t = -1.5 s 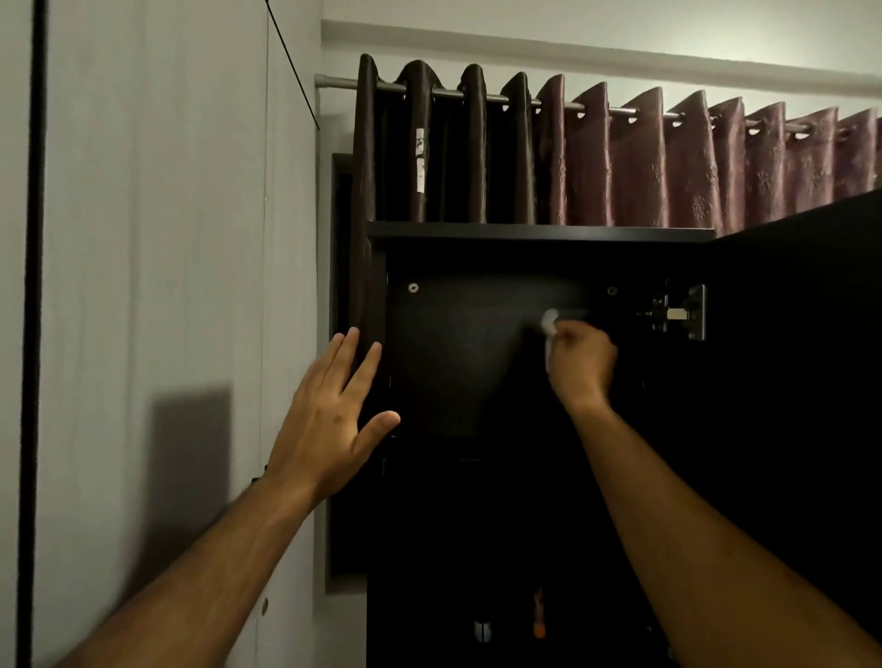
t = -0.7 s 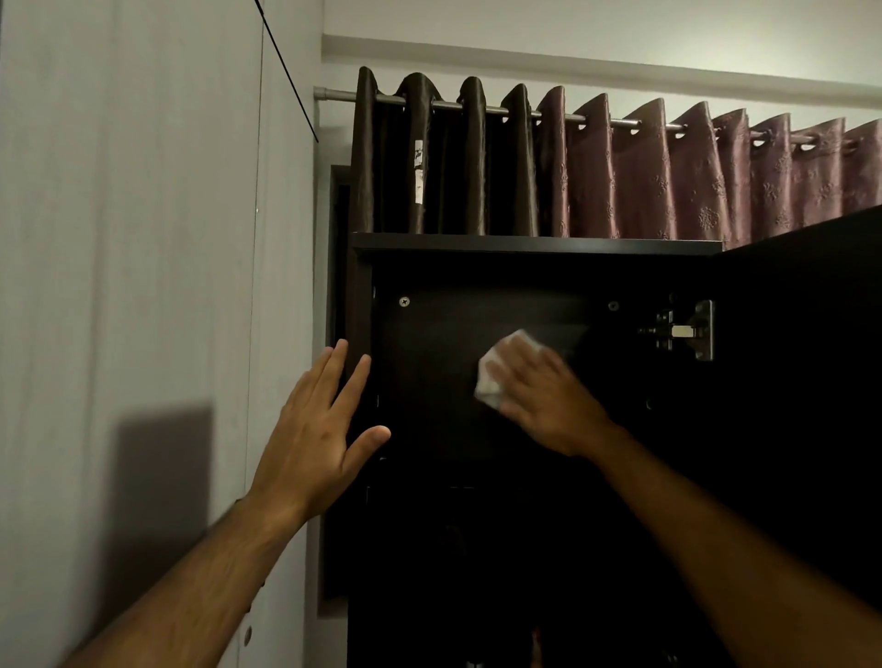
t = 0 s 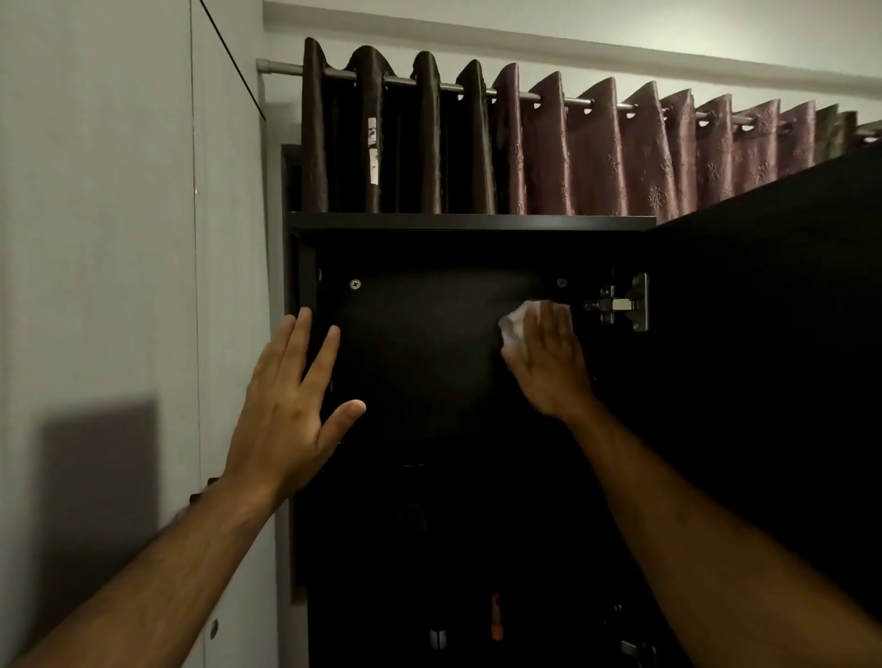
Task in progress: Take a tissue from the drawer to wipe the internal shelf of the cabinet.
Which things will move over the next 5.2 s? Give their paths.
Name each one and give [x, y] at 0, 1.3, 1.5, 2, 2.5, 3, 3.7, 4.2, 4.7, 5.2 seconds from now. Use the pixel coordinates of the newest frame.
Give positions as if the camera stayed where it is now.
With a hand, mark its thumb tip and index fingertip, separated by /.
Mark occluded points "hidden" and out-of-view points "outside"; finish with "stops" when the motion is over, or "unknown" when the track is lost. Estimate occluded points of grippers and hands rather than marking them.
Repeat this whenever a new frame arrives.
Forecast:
white tissue: [528, 324] [542, 282] [547, 287] [513, 289] [413, 281] [364, 358] [360, 363] [346, 402] [342, 438] [351, 460]
left hand: [361, 391]/[330, 323] [361, 372]/[328, 304] [366, 338]/[320, 262] [377, 262]/[341, 182] [363, 259]/[338, 191] [367, 272]/[335, 188] [378, 242]/[336, 210] stops
right hand: [504, 343]/[535, 308] [484, 300]/[538, 264] [500, 309]/[551, 273] [467, 316]/[508, 273] [355, 306]/[406, 263] [375, 390]/[352, 348] [362, 405]/[342, 359] [355, 402]/[350, 384] [340, 437]/[353, 430] [341, 456]/[338, 462]

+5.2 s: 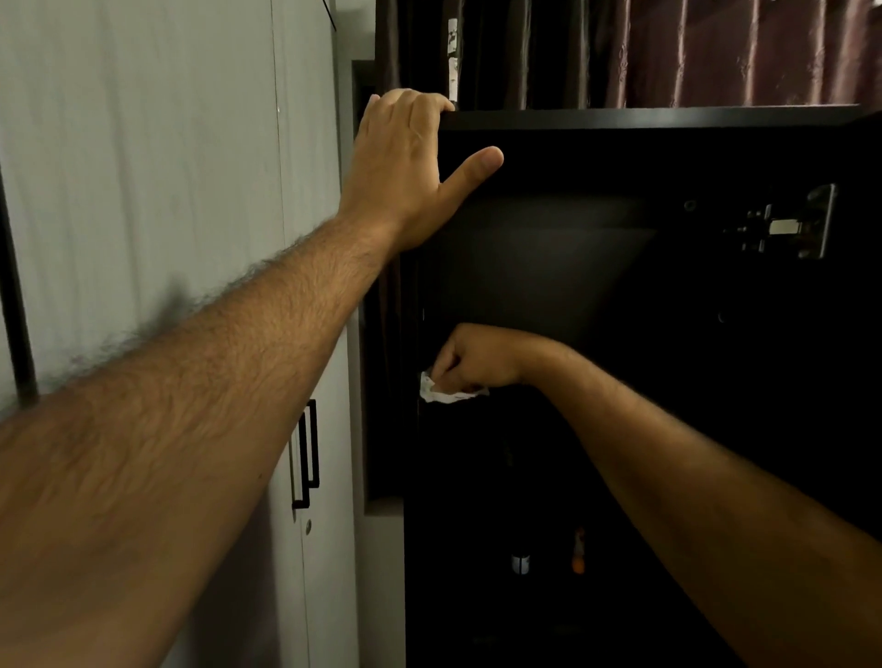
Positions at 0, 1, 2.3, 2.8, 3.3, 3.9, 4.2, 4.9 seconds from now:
white tissue: [446, 391] [546, 402] hidden [682, 211] [683, 308] [690, 196] [650, 196] [492, 206]
left hand: [501, 147]/[443, 112] [522, 168]/[467, 90] [566, 164]/[523, 96] [568, 148]/[520, 99] [575, 151]/[522, 105] [515, 146]/[457, 74] [498, 129]/[461, 83] [467, 127]/[448, 78]
right hand: [436, 386]/[434, 391] [556, 412]/[544, 404] [678, 286]/[676, 291] [599, 254]/[667, 198] [600, 312]/[675, 291] [618, 206]/[693, 180] [575, 198]/[641, 179] [447, 250]/[468, 196]

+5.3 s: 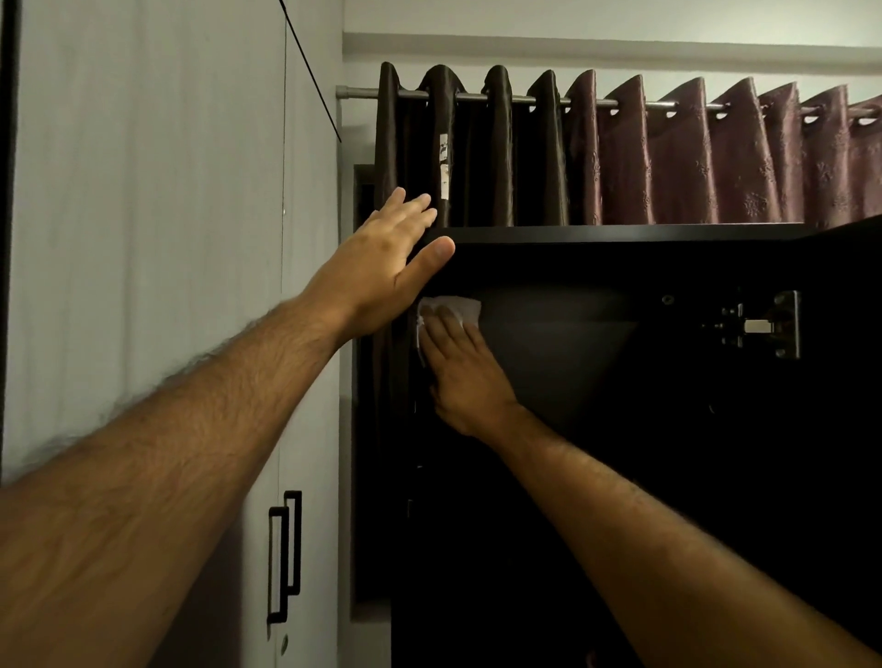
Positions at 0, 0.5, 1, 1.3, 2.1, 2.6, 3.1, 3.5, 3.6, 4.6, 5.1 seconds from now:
white tissue: [448, 318] [412, 316] [414, 322] [464, 361] [597, 465] [503, 484] [656, 471] [676, 464] [681, 462] [574, 516] [614, 521]
left hand: [450, 240]/[434, 202] [447, 230]/[434, 205] [441, 219]/[435, 208] [453, 225]/[434, 203] [475, 251]/[426, 201] [517, 273]/[466, 211] [521, 271]/[467, 213] [526, 274]/[469, 213] [523, 275]/[467, 212] [514, 296]/[464, 227] [483, 338]/[446, 265]
right hand: [428, 378]/[422, 319] [450, 284]/[407, 286] [448, 293]/[419, 298] [409, 347]/[412, 351] [539, 479]/[565, 470] [477, 515]/[488, 479] [579, 481]/[616, 474] [593, 465]/[629, 459] [608, 459]/[649, 459] [573, 508]/[571, 518] [607, 521]/[592, 500]

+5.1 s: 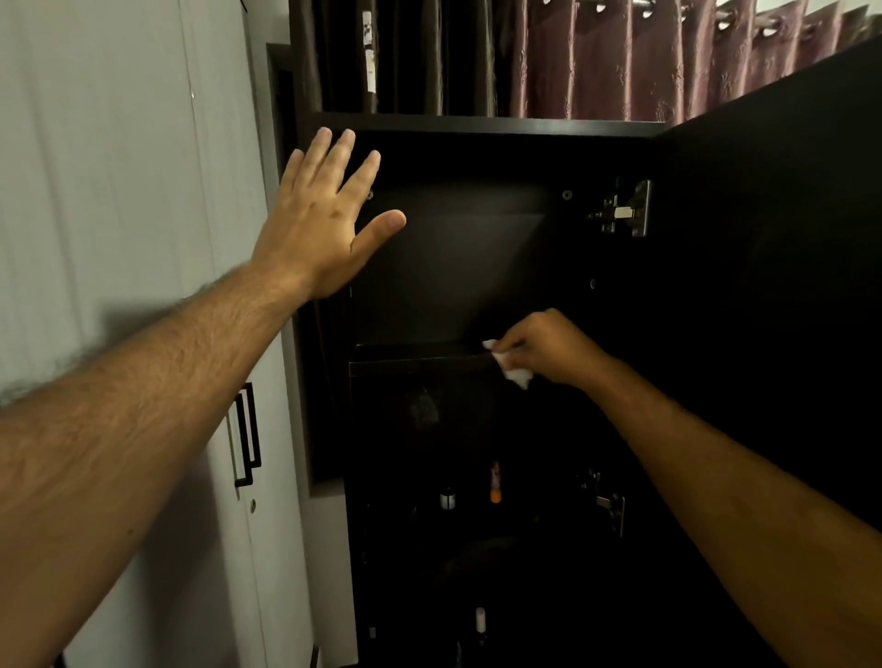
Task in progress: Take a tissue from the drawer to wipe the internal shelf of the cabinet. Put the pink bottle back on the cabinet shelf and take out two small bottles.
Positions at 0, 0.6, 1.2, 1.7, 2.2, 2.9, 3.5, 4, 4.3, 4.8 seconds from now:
white tissue: [510, 365] [582, 379] [648, 573] outside outside outside outside outside outside outside
left hand: [401, 210]/[369, 149] [446, 288]/[409, 233] [523, 528]/[460, 448] outside unknown
right hand: [505, 365]/[496, 353] [594, 375]/[585, 379] [640, 543]/[619, 553] outside outside outside outside outside outside outside

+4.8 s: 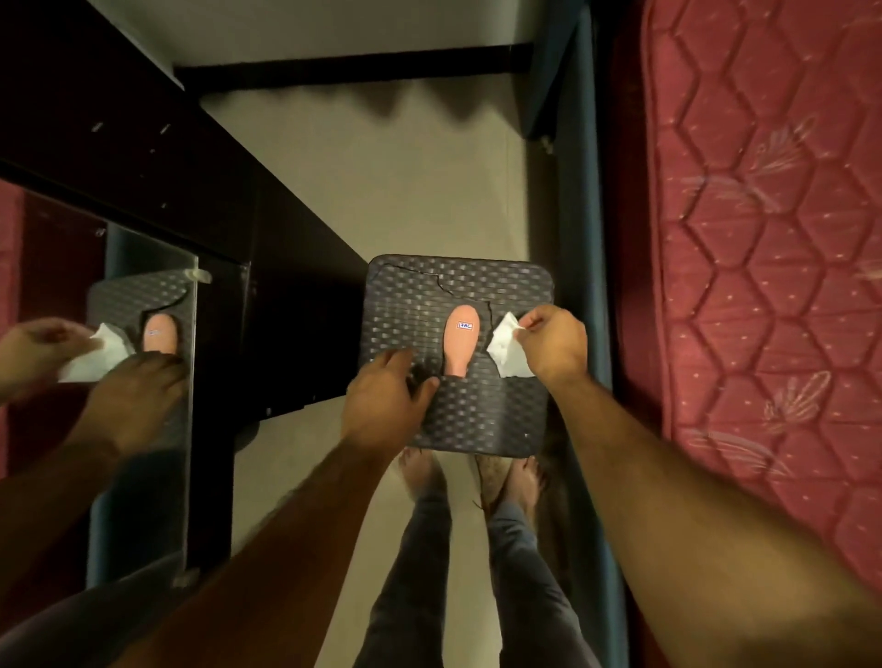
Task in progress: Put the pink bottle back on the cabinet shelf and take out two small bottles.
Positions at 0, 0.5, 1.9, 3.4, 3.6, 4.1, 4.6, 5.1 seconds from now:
white tissue: [509, 347] [509, 336] [464, 332] [474, 348] stops
pink bottle: [460, 339] [460, 339] [420, 334] outside outside outside outside hidden
left hand: [434, 378]/[412, 349] [465, 345]/[436, 317] [427, 348]/[398, 324] outside outside outside outside unknown
right hand: [522, 333]/[517, 328] [525, 319]/[521, 316] [483, 310]/[489, 303] outside outside outside outside unknown

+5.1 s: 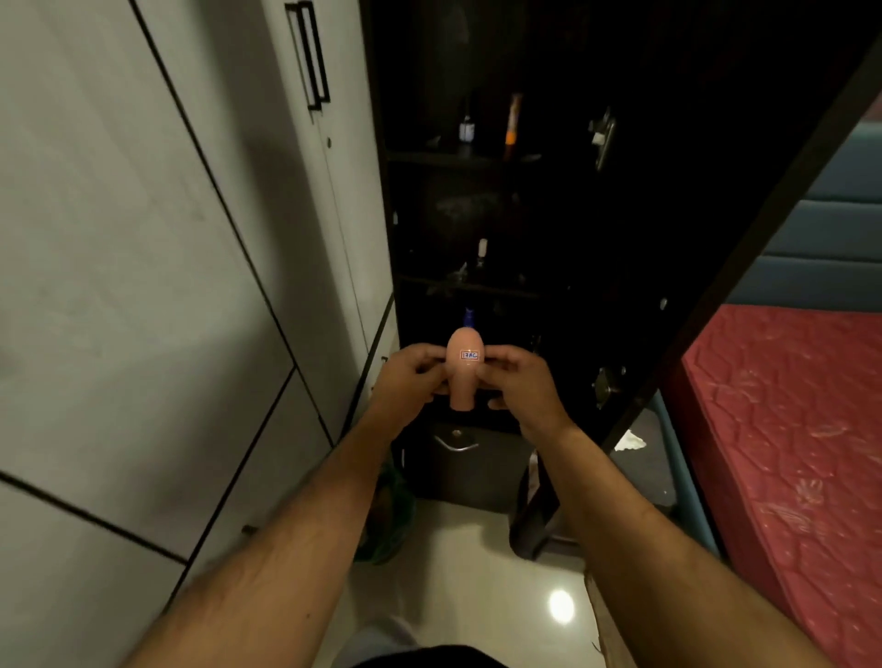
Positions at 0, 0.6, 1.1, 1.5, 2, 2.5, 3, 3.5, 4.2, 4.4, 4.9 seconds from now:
pink bottle: [464, 366] [484, 165] outside outside outside outside stops
left hand: [450, 366]/[455, 358] [469, 162]/[474, 150] outside outside outside outside outside outside [450, 94]/[450, 91] [457, 110]/[453, 102] [475, 125]/[463, 110]
right hand: [478, 364]/[475, 350] [499, 162]/[499, 146] outside outside outside outside outside outside [530, 93]/[528, 97] [521, 116]/[527, 110] [506, 116]/[519, 117]

